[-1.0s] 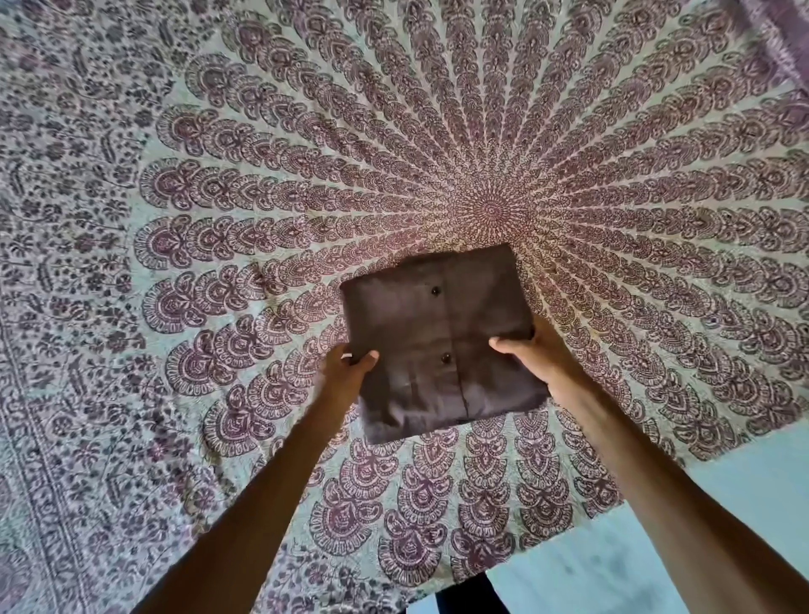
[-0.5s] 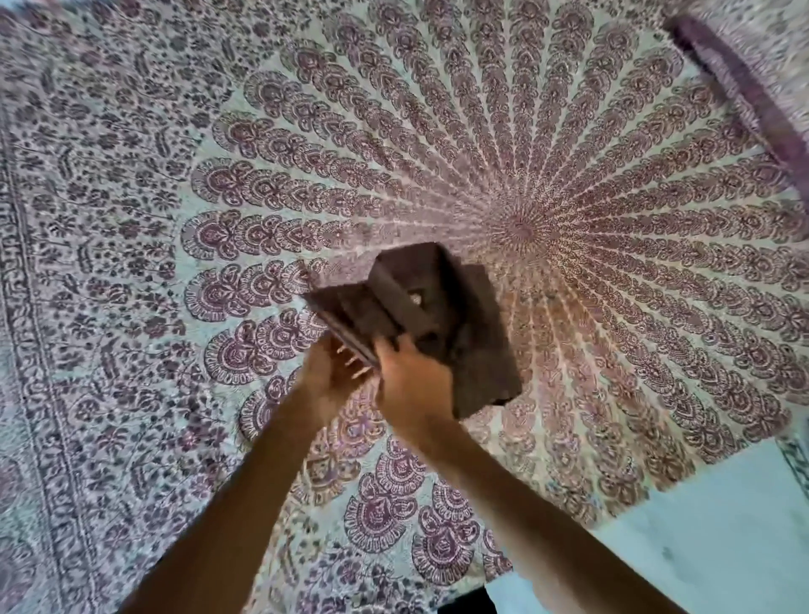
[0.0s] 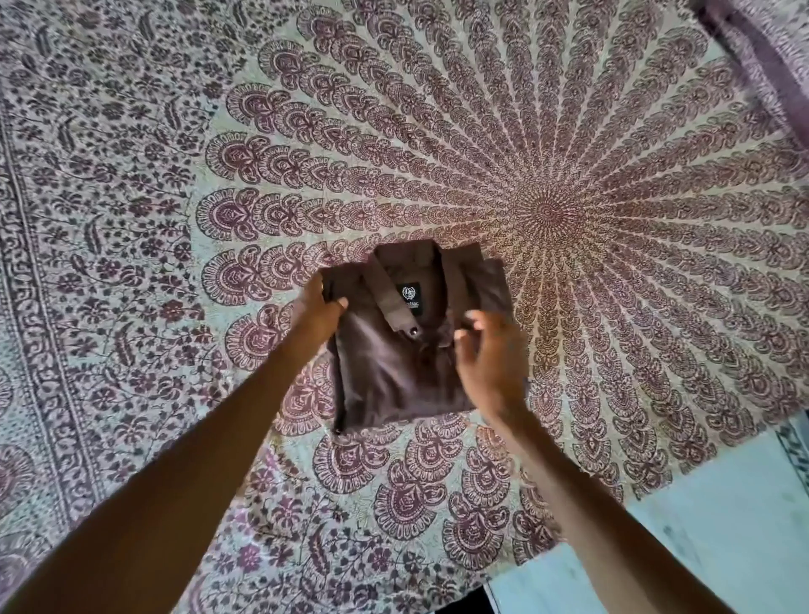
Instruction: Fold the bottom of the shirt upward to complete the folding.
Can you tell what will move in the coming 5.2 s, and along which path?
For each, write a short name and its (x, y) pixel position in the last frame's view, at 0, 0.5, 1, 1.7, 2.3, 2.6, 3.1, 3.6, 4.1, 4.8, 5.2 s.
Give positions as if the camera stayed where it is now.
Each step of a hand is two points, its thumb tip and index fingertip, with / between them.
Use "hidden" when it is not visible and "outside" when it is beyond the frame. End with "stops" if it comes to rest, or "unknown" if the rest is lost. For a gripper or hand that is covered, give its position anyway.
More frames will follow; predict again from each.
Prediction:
brown button-up shirt: (415, 339) (419, 331) (414, 313) stops
left hand: (345, 304)/(330, 280) (359, 278)/(331, 276) (329, 236)/(321, 243) (326, 303)/(336, 300) (314, 285)/(311, 285) (314, 327)/(325, 333) (331, 357)/(326, 361) (336, 364)/(335, 363) (305, 359)/(312, 369) (302, 378)/(306, 379) (324, 384)/(326, 395)
right hand: (459, 329)/(468, 315) (484, 270)/(492, 292) (483, 249)/(482, 267) (479, 282)/(480, 297) (481, 281)/(489, 286) (499, 294)/(494, 310) (488, 321)/(492, 326) (502, 334)/(496, 342) (506, 329)/(504, 335) (507, 334)/(499, 346) (516, 335)/(505, 353)

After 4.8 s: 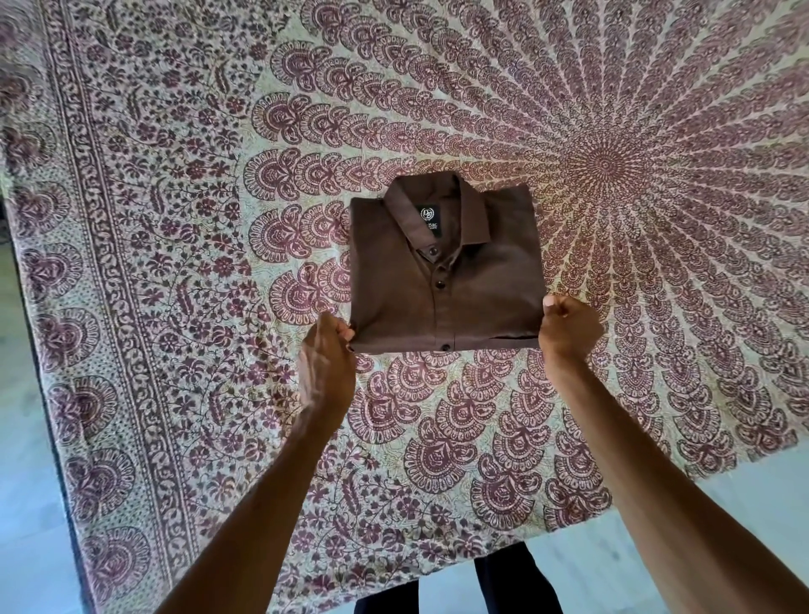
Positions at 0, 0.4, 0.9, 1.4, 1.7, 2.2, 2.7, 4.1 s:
brown button-up shirt: (445, 267) (445, 267) (446, 266) (446, 267) (446, 267) (445, 269) (442, 268) (355, 409)
left hand: (337, 332)/(340, 332) (357, 339)/(359, 349) (363, 327)/(358, 346) (345, 322)/(358, 343) (361, 333)/(358, 338) (342, 298)/(348, 313) (346, 223)/(334, 227) (277, 381)/(285, 382)
right hand: (549, 297)/(539, 310) (559, 297)/(546, 317) (546, 302)/(539, 315) (553, 309)/(541, 325) (538, 315)/(538, 313) (550, 284)/(547, 289) (536, 218)/(542, 221) (424, 394)/(425, 379)

